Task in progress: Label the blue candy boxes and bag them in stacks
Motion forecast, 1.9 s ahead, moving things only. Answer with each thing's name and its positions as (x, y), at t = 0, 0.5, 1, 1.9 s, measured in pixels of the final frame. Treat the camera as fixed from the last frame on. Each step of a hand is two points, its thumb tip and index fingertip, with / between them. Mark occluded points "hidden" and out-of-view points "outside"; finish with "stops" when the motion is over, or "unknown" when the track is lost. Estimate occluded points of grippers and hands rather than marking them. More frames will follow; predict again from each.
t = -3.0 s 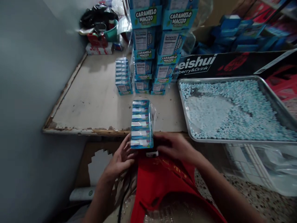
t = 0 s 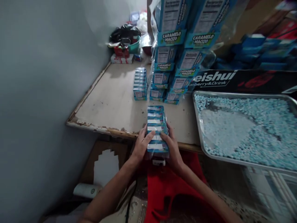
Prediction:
bagged pack of blue candy boxes: (156, 129) (125, 77) (139, 69) (138, 67)
right hand: (162, 134)/(164, 122) (137, 105)/(143, 88) (183, 133)/(182, 130) (170, 138)/(167, 138)

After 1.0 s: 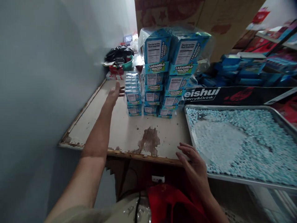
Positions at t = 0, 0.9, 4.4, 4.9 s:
bagged pack of blue candy boxes: (133, 89) (131, 87) (84, 106) (84, 106)
clear plastic bag: hidden hidden (180, 55) (220, 86)
left hand: (116, 87)/(121, 90) (140, 102)/(119, 89) unknown
right hand: (178, 154)/(177, 149) (167, 157)/(164, 158) (180, 59)/(179, 57) (213, 92)/(211, 96)

